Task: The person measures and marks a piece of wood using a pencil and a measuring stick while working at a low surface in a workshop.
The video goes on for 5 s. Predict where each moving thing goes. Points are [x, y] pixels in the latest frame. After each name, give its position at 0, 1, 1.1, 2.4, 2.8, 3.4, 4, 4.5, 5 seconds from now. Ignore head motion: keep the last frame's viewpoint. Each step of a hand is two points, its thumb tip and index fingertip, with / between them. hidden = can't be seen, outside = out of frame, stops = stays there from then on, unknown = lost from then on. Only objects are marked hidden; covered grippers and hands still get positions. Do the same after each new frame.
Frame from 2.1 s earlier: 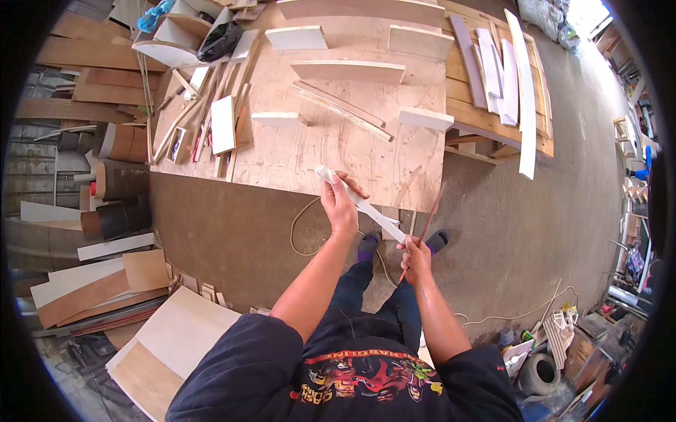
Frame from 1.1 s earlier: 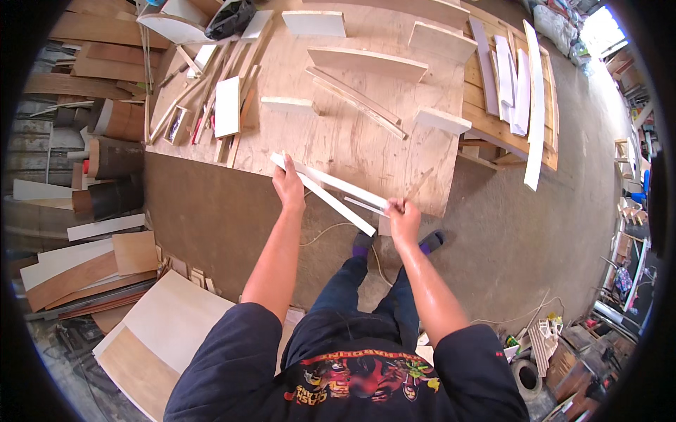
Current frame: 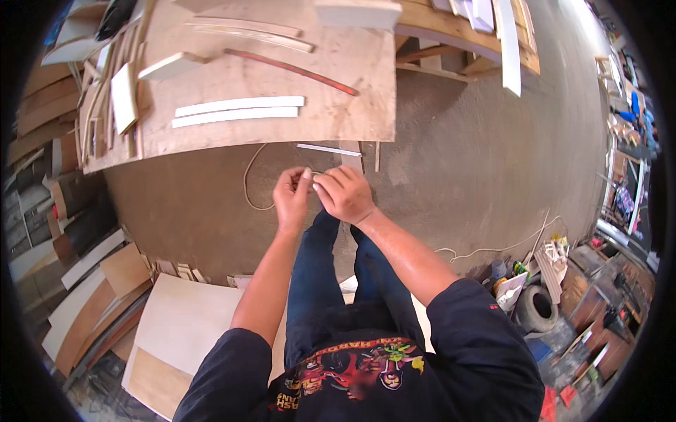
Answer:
white wood strip: [240, 103] [240, 103] [240, 103] [240, 103] [245, 106] [266, 113] [315, 146] [315, 158] [305, 153]
longer white wood strip: [328, 150] [327, 153] [326, 151] [262, 151] [263, 151] [284, 128] [321, 163] [359, 172] [335, 159]
left hand: [303, 171]/[303, 170] [347, 160]/[348, 150] [348, 162]/[347, 151] [195, 154]/[207, 144] [193, 143]/[208, 135] [197, 110]/[219, 92] [212, 161]/[239, 112] [274, 168]/[273, 143] [262, 155]/[269, 157]
right hand: [321, 185]/[320, 178] [355, 157]/[358, 152] [354, 158]/[358, 156] [263, 115]/[269, 100] [271, 107]/[270, 94] [293, 142]/[285, 115] [363, 190]/[360, 161] [374, 199]/[364, 181] [388, 184]/[393, 162]

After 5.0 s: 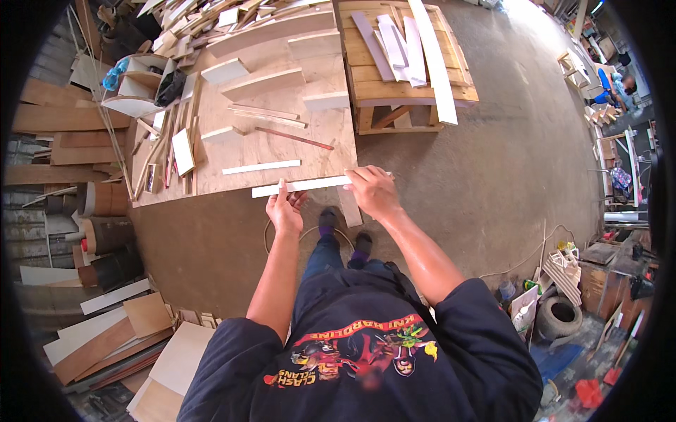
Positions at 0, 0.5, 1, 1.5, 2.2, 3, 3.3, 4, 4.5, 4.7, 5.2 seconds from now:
red hacksaw blade: [295, 137] [295, 137] [295, 137] [295, 137] [292, 140] [348, 141] [379, 154] [364, 168] [363, 167] [361, 167] [381, 148]
white wood strip: [306, 185] [302, 174] [300, 166] [282, 176] [269, 184] [307, 181] [318, 173] [316, 167] stops
longer white wood strip: [322, 184] [312, 174] [308, 169] [290, 176] [277, 184] [312, 182] [323, 174] [321, 169] stops
left hand: [281, 181]/[285, 183] [281, 172]/[284, 172] [284, 171]/[290, 178] [313, 177]/[312, 165] [291, 183]/[291, 172] [327, 183]/[325, 173] [340, 175]/[340, 164] [338, 171]/[341, 158] stops
right hand: [349, 187]/[349, 174] [352, 173]/[351, 162] [346, 170]/[345, 163] [329, 167]/[326, 160] [316, 151]/[317, 147] [376, 154]/[373, 148] [391, 183]/[390, 177] [367, 195]/[369, 177] [366, 184]/[370, 170] [363, 183]/[366, 169] [369, 161]/[368, 169]

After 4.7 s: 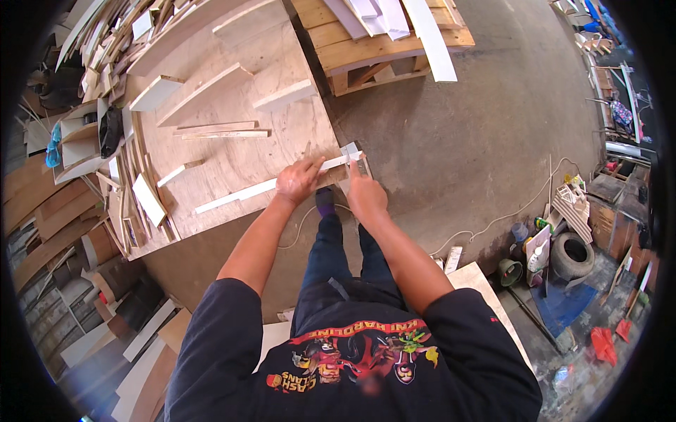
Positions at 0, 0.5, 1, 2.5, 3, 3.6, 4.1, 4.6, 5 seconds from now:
red hacksaw blade: [350, 169] [369, 135] [363, 129] [359, 126] [359, 124] [344, 155] stops
white wood strip: [294, 177] [291, 175] [265, 151] stops
left hand: [322, 175]/[323, 159] [320, 173]/[321, 157] [299, 153]/[291, 135] [321, 127]/[295, 119] stops
right hand: [356, 183]/[356, 162] [358, 150]/[358, 158] [355, 148]/[358, 153] [353, 150]/[359, 154] [360, 149]/[365, 142] [356, 193]/[354, 167] [350, 193]/[352, 169] [347, 186]/[351, 163] [349, 193]/[350, 168]

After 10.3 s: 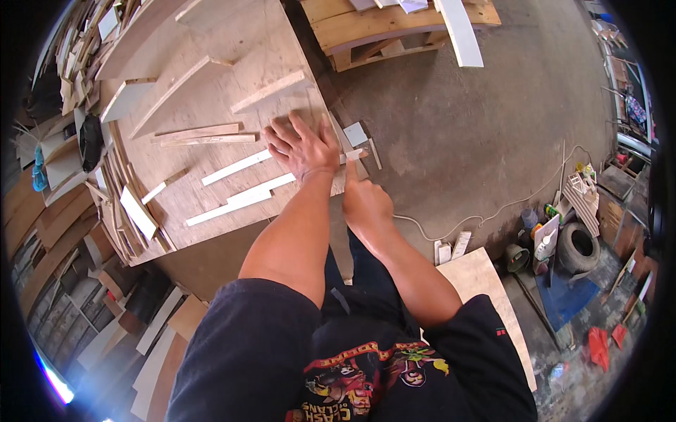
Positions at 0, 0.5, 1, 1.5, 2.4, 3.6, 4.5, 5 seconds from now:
right hand: [356, 198]/[358, 164] [358, 201]/[358, 167] [359, 206]/[362, 171] [359, 207]/[360, 171] [358, 205]/[360, 174] [359, 210]/[362, 179] [357, 210]/[359, 177] [357, 206]/[361, 171]

